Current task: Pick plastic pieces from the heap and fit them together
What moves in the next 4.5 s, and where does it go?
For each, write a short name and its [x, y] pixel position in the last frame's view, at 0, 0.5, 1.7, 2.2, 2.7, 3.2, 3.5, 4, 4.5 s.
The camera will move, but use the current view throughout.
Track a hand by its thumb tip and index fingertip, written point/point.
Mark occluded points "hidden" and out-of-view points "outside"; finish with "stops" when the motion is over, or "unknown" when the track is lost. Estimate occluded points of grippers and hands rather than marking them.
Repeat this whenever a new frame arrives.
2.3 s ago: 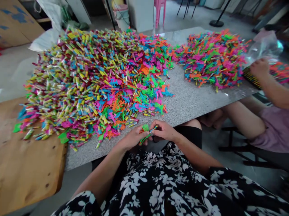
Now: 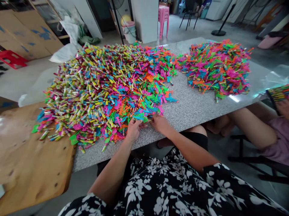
left hand: [143, 120]/[139, 119] [147, 123]/[146, 115] [148, 117]/[144, 118] [150, 118]/[146, 119] [163, 118]/[160, 110] [159, 113]/[158, 109] [152, 112]/[153, 110] [156, 112]/[156, 106] [153, 123]/[156, 114]
right hand: [151, 122]/[152, 120] [149, 121]/[146, 119] [153, 120]/[151, 118] [152, 123]/[150, 122] [196, 101]/[195, 100] [168, 111]/[165, 110] [160, 114]/[159, 109] [159, 126]/[160, 121] [158, 117]/[158, 116]

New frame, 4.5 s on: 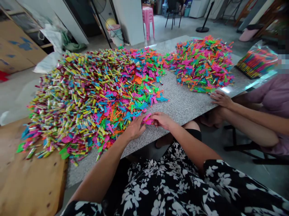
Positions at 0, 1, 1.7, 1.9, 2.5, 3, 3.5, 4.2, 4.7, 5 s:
pink and orange plastic toy guns: [149, 120] [138, 126] [139, 133] [139, 134] [142, 136] [143, 137] [142, 134] [142, 131] [145, 134] [154, 132]
small yellow foil tube: hidden [145, 118] [142, 123] [142, 126] [145, 128] [147, 130] [143, 127] hidden hidden hidden
left hand: [145, 125]/[148, 116] [138, 127]/[139, 127] [140, 133]/[139, 134] [140, 134]/[139, 135] [144, 134]/[142, 138] [145, 135]/[143, 138] [144, 135]/[142, 136] [144, 133]/[141, 130] [148, 134]/[143, 133] [155, 135]/[153, 135]
right hand: [149, 118]/[150, 118] [147, 121]/[146, 120] [145, 124]/[140, 122] [145, 126]/[140, 125] [147, 129]/[144, 128] [148, 130]/[145, 130] [149, 119]/[146, 117] [145, 127]/[144, 127] [149, 130]/[149, 130] [154, 125]/[156, 119]

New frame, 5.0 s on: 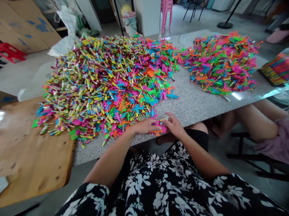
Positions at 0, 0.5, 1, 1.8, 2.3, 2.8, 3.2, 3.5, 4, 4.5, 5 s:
pink and orange plastic toy guns: [160, 127] [196, 96] hidden hidden hidden hidden hidden hidden hidden hidden hidden
blue plastic toy gun: hidden hidden hidden hidden [132, 101] [136, 99] [141, 98] [143, 102] [145, 103] [147, 104] [148, 106]
green and orange plastic toy guns: hidden hidden hidden hidden hidden hidden hidden [138, 103] [140, 104] [142, 104] [142, 107]
left hand: [163, 130]/[159, 130] [151, 111]/[148, 111] [143, 111]/[140, 103] [143, 101]/[146, 99] [132, 106]/[133, 101] [145, 107]/[140, 102] [143, 101]/[140, 100] [146, 105]/[142, 103] [148, 106]/[144, 103] [150, 107]/[145, 105] [151, 110]/[146, 108]
right hand: [162, 120]/[164, 114] [205, 93]/[206, 96] unknown

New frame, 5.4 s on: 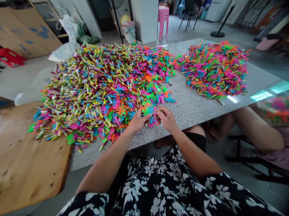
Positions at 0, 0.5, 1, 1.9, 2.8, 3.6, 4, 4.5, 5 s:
blue plastic toy gun: [150, 111] [204, 80] hidden hidden hidden hidden hidden hidden hidden
green and orange plastic toy guns: [144, 111] [135, 112] [134, 113] [143, 122] [146, 124] [148, 124] [192, 89] hidden hidden
left hand: [153, 114]/[148, 112] [139, 114]/[138, 114] [137, 114]/[136, 115] [144, 120]/[143, 124] [146, 122]/[145, 124] [146, 124]/[145, 126] [149, 118]/[149, 113] [150, 107]/[153, 103] [140, 100]/[141, 99]
right hand: [157, 112]/[157, 113] [202, 89]/[201, 87] [144, 118]/[146, 118] [147, 115]/[145, 116] [151, 114]/[151, 118] [151, 121]/[156, 124] [194, 97]/[192, 97] [155, 113]/[155, 113] [148, 113]/[148, 110]

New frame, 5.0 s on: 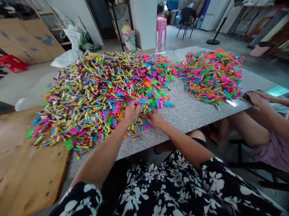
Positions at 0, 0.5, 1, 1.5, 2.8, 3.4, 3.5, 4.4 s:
pink and blue plastic toy guns: [141, 103] [133, 112] [135, 113] [141, 113] [144, 125] [148, 127] [156, 120] hidden
left hand: [139, 105]/[141, 104] [134, 113]/[135, 113] [137, 114]/[135, 113] [142, 115]/[140, 113] [147, 124]/[142, 127] [150, 124]/[149, 126] [148, 121]/[149, 122] [134, 109]/[141, 108]
right hand: [148, 118]/[148, 115] [145, 120]/[145, 115] [149, 112]/[149, 111] [145, 113]/[146, 113] [150, 117]/[146, 116] [156, 120]/[153, 119] [162, 113]/[160, 112] [146, 120]/[148, 120]

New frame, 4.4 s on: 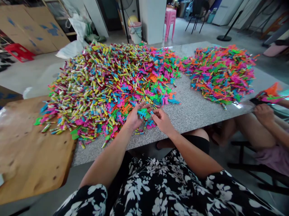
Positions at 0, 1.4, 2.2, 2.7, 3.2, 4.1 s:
green and blue plastic toy guns: [144, 113] [145, 116] [146, 115] [147, 116] [149, 117] hidden
left hand: [139, 103]/[145, 103] [140, 102]/[148, 110] [149, 110]/[148, 105] unknown
right hand: [151, 114]/[152, 115] [153, 111]/[153, 112] [155, 113]/[155, 113] [156, 114]/[155, 112] [155, 117]/[155, 115] [165, 114]/[165, 113]

